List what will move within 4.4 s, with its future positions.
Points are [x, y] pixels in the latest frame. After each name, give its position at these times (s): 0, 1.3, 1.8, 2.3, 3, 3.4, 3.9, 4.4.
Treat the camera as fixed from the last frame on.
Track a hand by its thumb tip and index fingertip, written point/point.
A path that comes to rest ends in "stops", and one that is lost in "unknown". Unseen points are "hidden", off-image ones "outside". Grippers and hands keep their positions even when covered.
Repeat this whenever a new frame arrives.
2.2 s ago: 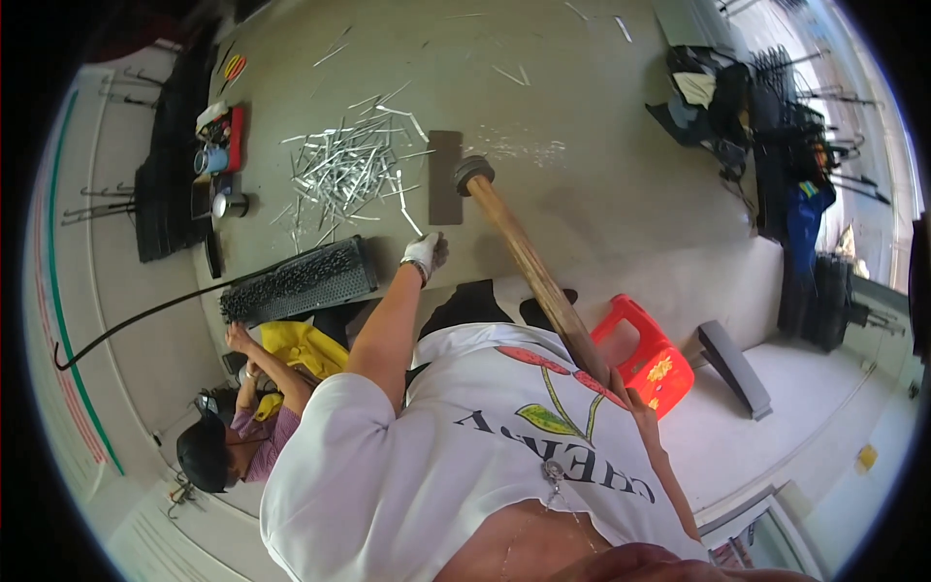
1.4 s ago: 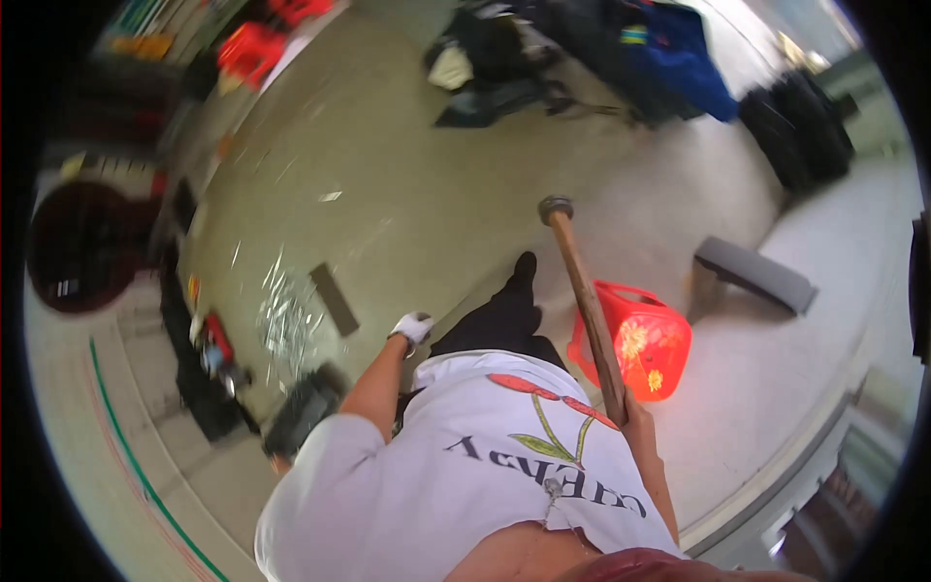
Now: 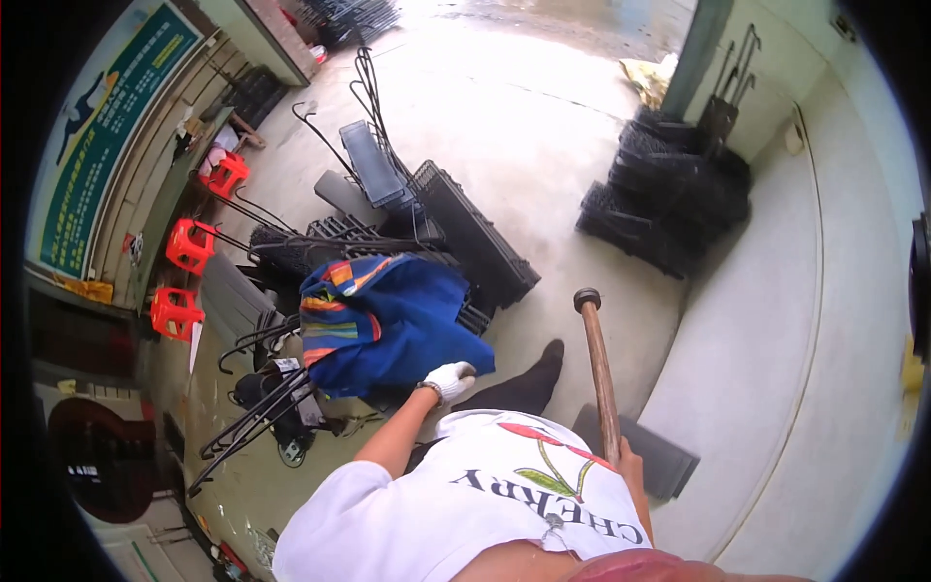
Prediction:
long wooden stick with round magnet head: [602, 386] [550, 78] [470, 44] [399, 41] [307, 86] [261, 122] [236, 166] [270, 192]
left hand: [473, 382]/[471, 374] [445, 128]/[442, 136] [419, 119]/[420, 124] [401, 90]/[406, 91] [296, 108]/[299, 114] [288, 129]/[293, 132] [285, 103]/[289, 105] [289, 97]/[294, 99]
right hand: [598, 464]/[622, 438] [578, 90]/[581, 86] [498, 36]/[503, 36] [414, 35]/[417, 33] [317, 66]/[318, 66] [264, 104]/[264, 105] [229, 154]/[229, 164] [263, 185]/[265, 195]

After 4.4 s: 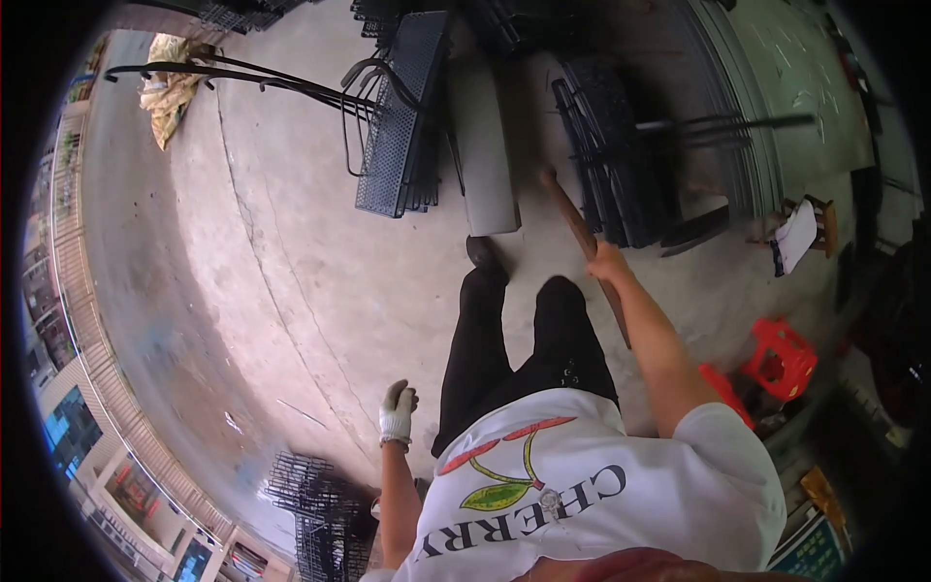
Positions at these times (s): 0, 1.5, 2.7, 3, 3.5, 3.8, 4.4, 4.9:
long wooden stick with round magnet head: [586, 244] [551, 177] [639, 415] [652, 421] [700, 402] [745, 374] [814, 352] [820, 331]
left hand: [410, 392]/[408, 383] [450, 344]/[450, 338] [500, 359]/[499, 352] [583, 349]/[576, 342] [775, 287]/[768, 281] [790, 272]/[785, 263] [817, 272]/[812, 267] [821, 284]/[813, 268]
right hand: [589, 270]/[598, 252] [543, 177]/[554, 175] [624, 432]/[629, 427] [642, 433]/[641, 433] [693, 413]/[686, 415] [737, 392]/[732, 393] [811, 359]/[808, 358] [819, 341]/[815, 337]

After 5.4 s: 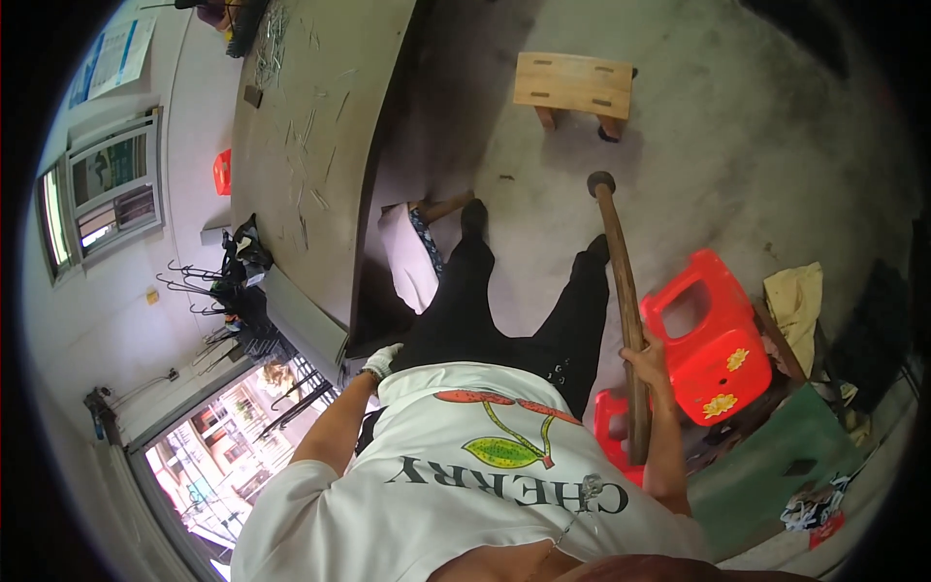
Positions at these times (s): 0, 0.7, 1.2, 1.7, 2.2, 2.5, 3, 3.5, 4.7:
long wooden stick with round magnet head: [628, 306] [502, 259] [527, 127] [499, 49] [479, 37] [487, 33] [473, 48] [481, 76] [454, 129]
left hand: [404, 348]/[404, 346] [368, 339]/[368, 335] [409, 217]/[402, 198] [428, 36]/[398, 17] [421, 40]/[397, 14] [419, 39]/[396, 14] [429, 39]/[403, 14] unknown
right hand: [625, 352]/[630, 328] [502, 305]/[506, 278] [533, 157]/[533, 132] [498, 60]/[506, 55] [477, 38]/[482, 35] [483, 35]/[490, 36] [463, 41]/[464, 34] [483, 78]/[486, 79] [453, 131]/[454, 131]

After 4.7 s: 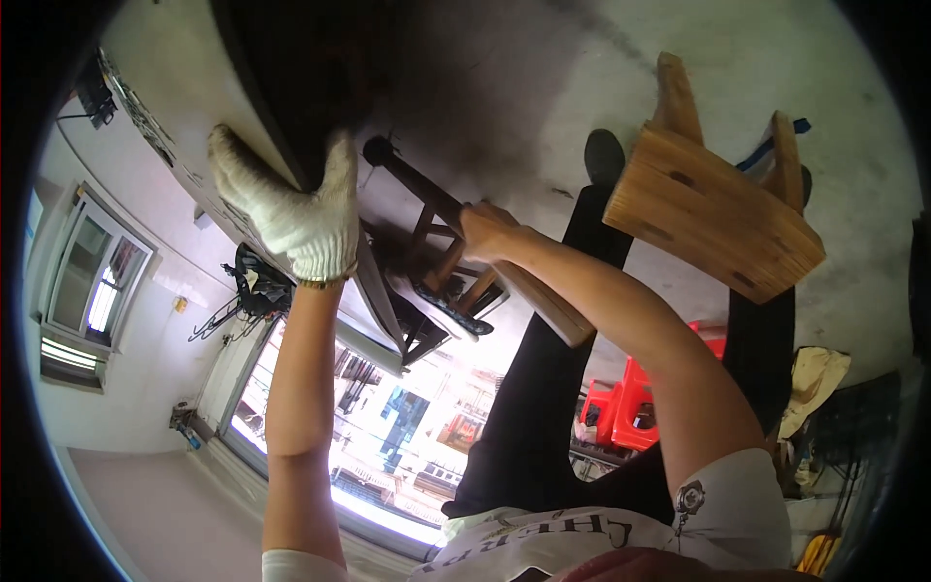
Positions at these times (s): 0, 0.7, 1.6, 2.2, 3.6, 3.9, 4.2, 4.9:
long wooden stick with round magnet head: [474, 231] [599, 156] [787, 309] [799, 563] hidden hidden hidden hidden
small bunch of thin metal strips: hidden outside hidden hidden [109, 401] hidden hidden hidden
left hand: [339, 137]/[222, 128] [333, 135]/[217, 133] [346, 142]/[242, 120] unknown
right hand: [475, 250]/[474, 228] [599, 209]/[618, 155] [749, 448]/[768, 369] outside unknown

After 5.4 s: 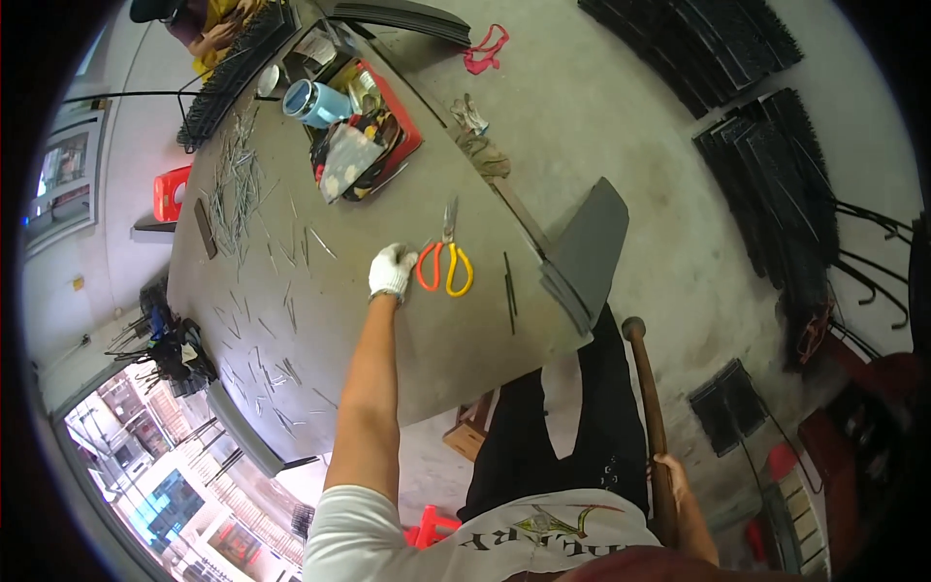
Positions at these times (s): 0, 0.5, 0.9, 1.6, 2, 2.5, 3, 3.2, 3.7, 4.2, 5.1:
long wooden stick with round magnet head: [653, 425] [687, 409] [681, 391] [677, 400] [720, 304] [693, 166] [507, 107] [456, 98] [447, 77] [517, 45] outside
thin metal strip: [420, 244] [411, 235] [404, 169] [320, 251] hidden hidden hidden hidden hidden hidden hidden
left hand: [415, 257]/[406, 249] [405, 250]/[395, 245] [401, 196]/[391, 178] [320, 263]/[308, 274] [477, 187]/[461, 167] [452, 158]/[443, 128] [461, 166]/[454, 134] [463, 165]/[453, 133] [459, 168]/[457, 143] [418, 77]/[404, 60] [407, 64]/[383, 59]
right hand: [656, 460]/[651, 460] [694, 438]/[689, 442] [689, 423]/[684, 429] [683, 425]/[678, 431] [726, 344]/[723, 339] [736, 211]/[730, 198] [532, 122]/[531, 119] [471, 112]/[478, 106] [461, 89]/[469, 85] [568, 29]/[558, 37] outside

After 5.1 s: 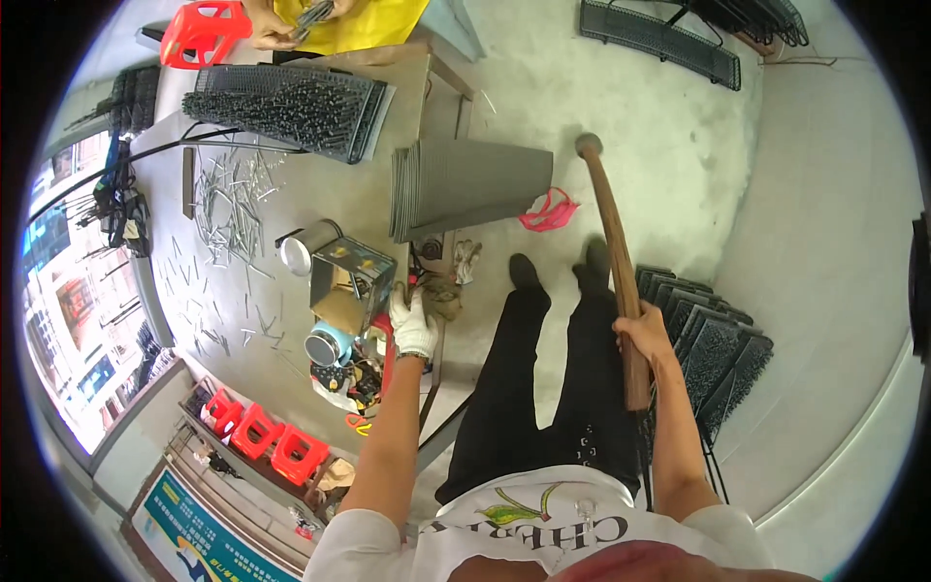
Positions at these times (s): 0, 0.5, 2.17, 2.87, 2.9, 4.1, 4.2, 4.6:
long wooden stick with round magnet head: [623, 269] [557, 137] [422, 420] [337, 414] [335, 412] [409, 435] [412, 451] [435, 505]
small bunch of thin metal strips: hidden hidden [399, 426] [287, 401] [285, 398] [288, 372] stops
left hand: [426, 319]/[415, 288] [474, 369]/[471, 358] [374, 448]/[387, 422] [267, 458]/[272, 438] [262, 452]/[269, 435] [472, 500]/[476, 493] [475, 504]/[480, 494] [489, 524]/[492, 516]
right hand: [618, 325]/[622, 314] [559, 159]/[569, 166] [528, 442]/[506, 409] [398, 433]/[373, 409] [398, 435]/[372, 410] [448, 445]/[431, 419] [448, 458]/[431, 435] [461, 511]/[446, 495]

